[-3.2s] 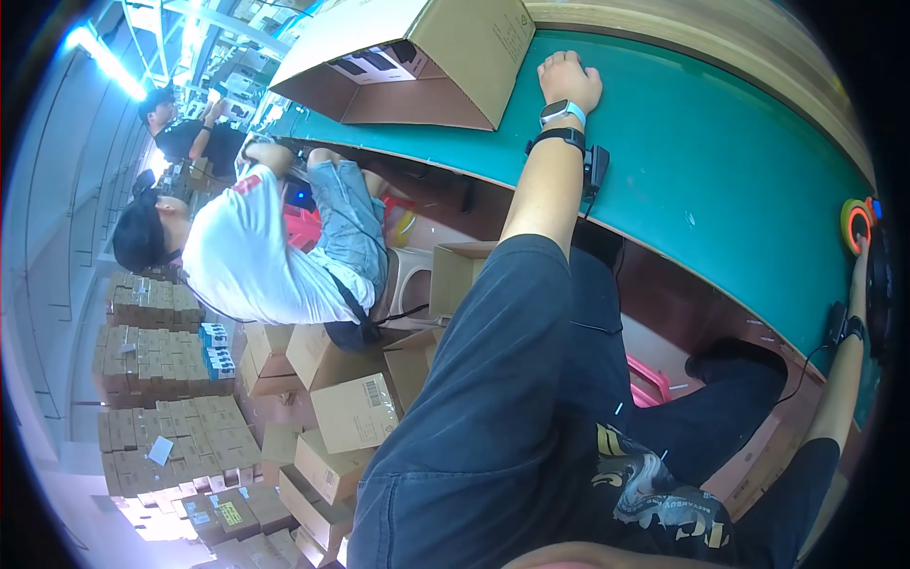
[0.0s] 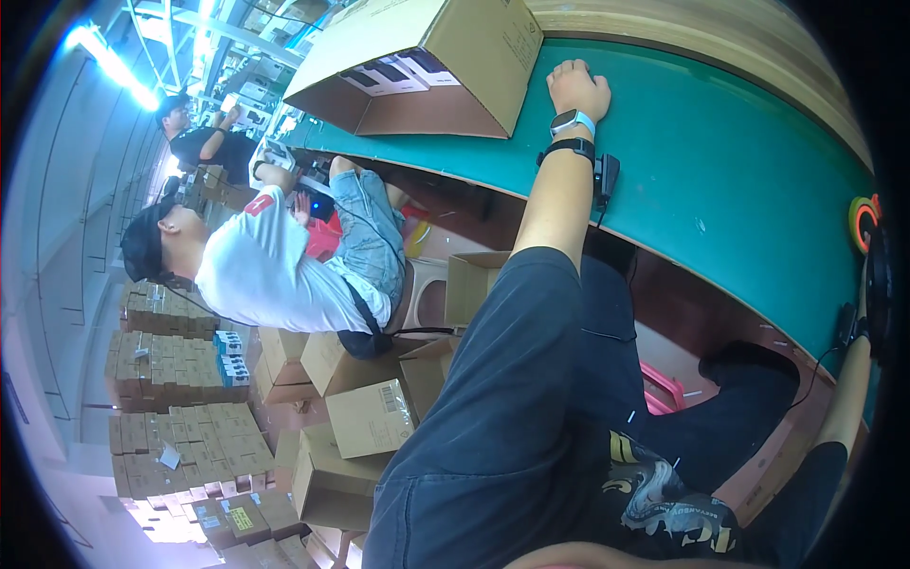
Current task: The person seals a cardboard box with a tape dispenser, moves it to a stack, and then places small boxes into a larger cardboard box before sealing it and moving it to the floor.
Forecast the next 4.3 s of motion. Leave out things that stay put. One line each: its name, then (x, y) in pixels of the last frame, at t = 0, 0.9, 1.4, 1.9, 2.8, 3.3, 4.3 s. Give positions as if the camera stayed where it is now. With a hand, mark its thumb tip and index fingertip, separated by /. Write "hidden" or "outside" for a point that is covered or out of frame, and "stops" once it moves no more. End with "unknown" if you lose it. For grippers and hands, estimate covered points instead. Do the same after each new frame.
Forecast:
large brown cardboard box: (427, 64) (427, 64) (427, 64) (427, 64) (417, 25) (381, 24) (758, 46)
left hand: (598, 76)/(586, 68) (594, 75)/(584, 68) (600, 74)/(586, 65) (597, 74)/(586, 67) (458, 65)/(453, 68) (495, 74)/(487, 71) outside

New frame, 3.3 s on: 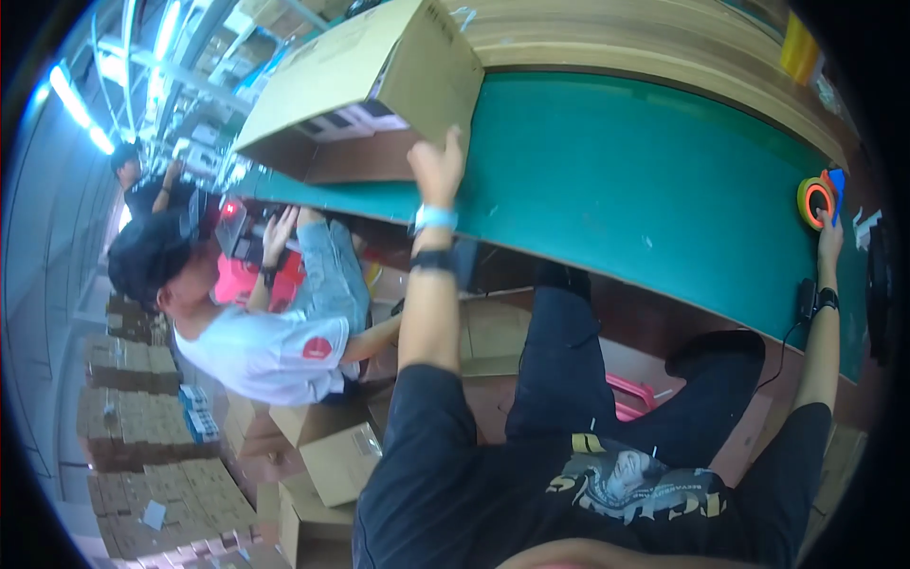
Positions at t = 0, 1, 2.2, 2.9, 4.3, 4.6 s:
blue and orange tape dispenser: (820, 199) (825, 131) hidden (808, 94) (629, 61) (627, 67)
large brown cardboard box: (373, 100) (657, 121) (612, 152) (603, 115) (600, 143) (598, 145)
left hand: (458, 137)/(449, 133) (355, 60)/(390, 55) (441, 137)/(469, 133) (439, 113)/(442, 89) (529, 100)/(515, 63) (542, 68)/(535, 59)
right hand: (822, 208)/(821, 204) (835, 155)/(809, 115) (842, 236)/(833, 199) (822, 100)/(771, 66) (645, 80)/(630, 39) (641, 83)/(628, 43)

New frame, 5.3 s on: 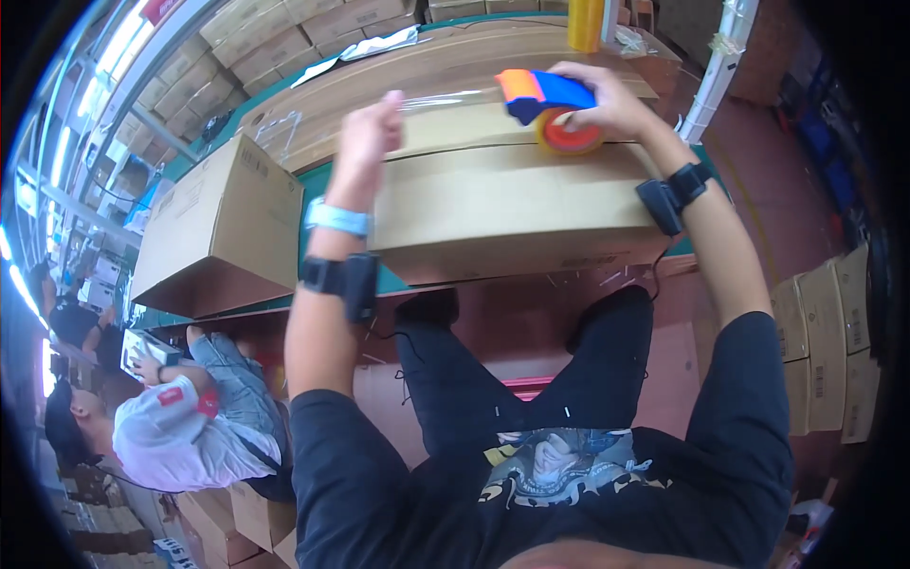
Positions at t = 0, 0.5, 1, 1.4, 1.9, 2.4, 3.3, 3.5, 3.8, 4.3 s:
blue and orange tape dispenser: (555, 107) (518, 127) (549, 132) (722, 154) (699, 170) (683, 170) (706, 167) (676, 175) (692, 172) (709, 186)
large brown cardboard box: (512, 192) (494, 196) (551, 208) (604, 194) (646, 199) (551, 193) (539, 182) (540, 181) (538, 186) (536, 191)
left hand: (405, 93)/(405, 129) (377, 214)/(384, 217) (407, 203)/(395, 152) (624, 182)/(602, 131) (667, 184)/(667, 167) (665, 170)/(667, 165) (678, 169)/(670, 166) (672, 165)/(664, 162) (673, 174)/(665, 171) (677, 181)/(664, 181)
right hand: (569, 126)/(546, 84) (535, 136)/(503, 98) (561, 141)/(529, 105) (721, 165)/(708, 133) (709, 192)/(690, 163) (701, 171)/(684, 160) (690, 186)/(682, 173) (688, 183)/(679, 169) (695, 169)/(680, 156) (715, 209)/(709, 184)

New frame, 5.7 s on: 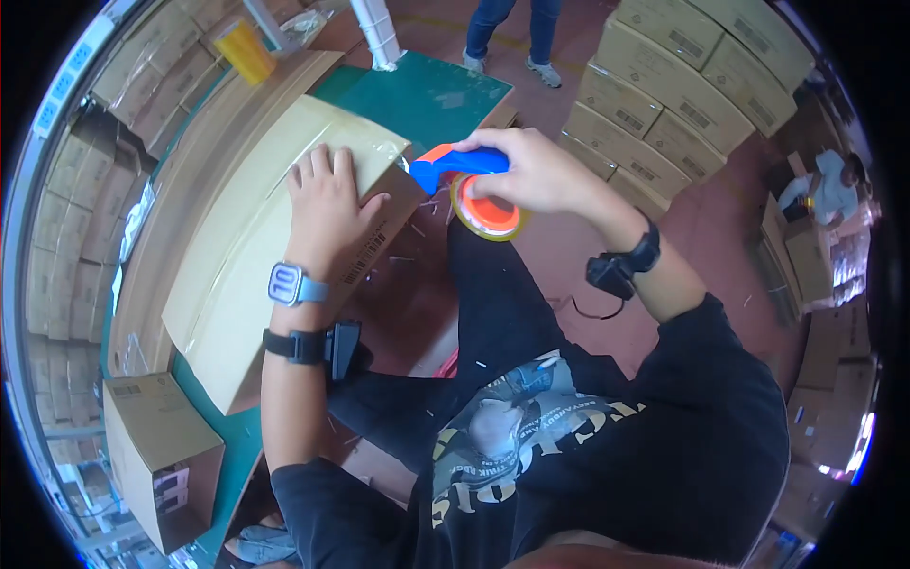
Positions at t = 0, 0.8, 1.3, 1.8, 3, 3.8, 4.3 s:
blue and orange tape dispenser: (471, 186) (463, 193) (306, 100) (446, 367) (427, 32) (447, 76) (541, 227)
large brown cardboard box: (284, 249) (272, 262) (299, 250) (285, 242) (348, 238) (341, 200) (335, 227)
left hand: (373, 194)/(348, 147) (387, 210)/(400, 170) (297, 339)/(304, 341) (244, 188)/(232, 195) (332, 158)/(282, 135) (414, 124)/(423, 75) (426, 128)/(433, 96)
right hand: (471, 187)/(458, 155) (476, 177)/(439, 180) (315, 91)/(306, 99) (479, 329)/(403, 316) (425, 31)/(412, 35) (441, 72)/(441, 63) (551, 225)/(532, 206)

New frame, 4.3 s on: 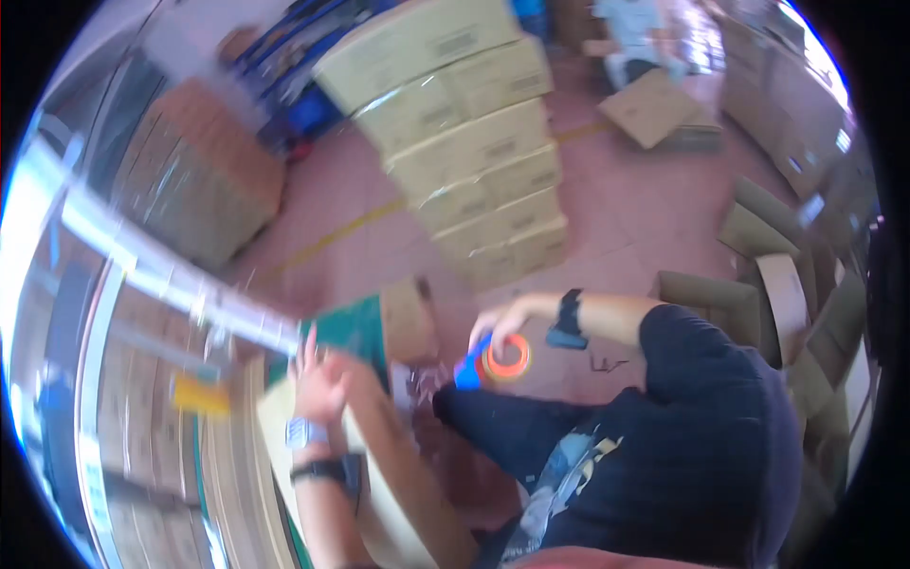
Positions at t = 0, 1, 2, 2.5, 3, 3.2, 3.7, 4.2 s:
blue and orange tape dispenser: (492, 360) (382, 349) (557, 304) (622, 296) (577, 328) (539, 337) (475, 339) (434, 399)
large brown cardboard box: (363, 469) (371, 474) (435, 386) (541, 343) (519, 301) stops
left hand: (355, 374)/(341, 345) outside (343, 441)/(321, 425) (464, 342)/(466, 335) (491, 369)/(488, 354) (461, 390)/(458, 379) (435, 412)/(435, 410) (422, 479)/(421, 476)
right hand: (496, 353)/(473, 352) (395, 358)/(371, 345) (569, 314)/(555, 305) (627, 301)/(620, 291) (578, 334)/(582, 330) (541, 340)/(544, 337) (477, 342)/(477, 346) (446, 397)/(423, 392)

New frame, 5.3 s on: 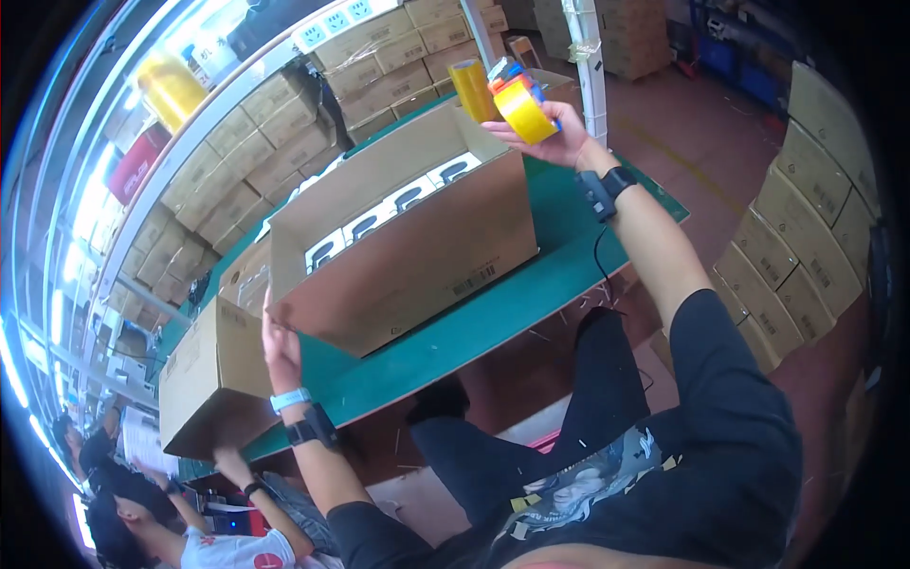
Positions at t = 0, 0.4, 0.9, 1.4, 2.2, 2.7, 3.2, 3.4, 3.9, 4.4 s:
blue and orange tape dispenser: (520, 102) (482, 135) (369, 124) (465, 192) (422, 210) (422, 203) (405, 219) (409, 219) (530, 132) (566, 151)
large brown cardboard box: (401, 235) (403, 234) (402, 240) (434, 252) (456, 267) (456, 267) (450, 290) (450, 277) (463, 259) (508, 233)
left hand: (274, 325)/(271, 287) (292, 311)/(295, 309) (327, 279)/(283, 281) (361, 285)/(325, 268) (370, 222)/(390, 242) (357, 216)/(373, 234) (350, 323)/(361, 324) (331, 314)/(331, 307) (360, 297)/(342, 253) (545, 199)/(536, 160)
right hand: (532, 102)/(501, 101) (492, 127)/(464, 136) (385, 110)/(373, 113) (480, 184)/(478, 188) (435, 213)/(407, 196) (435, 209)/(402, 189) (413, 222)/(391, 204) (392, 232)/(377, 211) (527, 137)/(509, 133) (565, 155)/(553, 145)

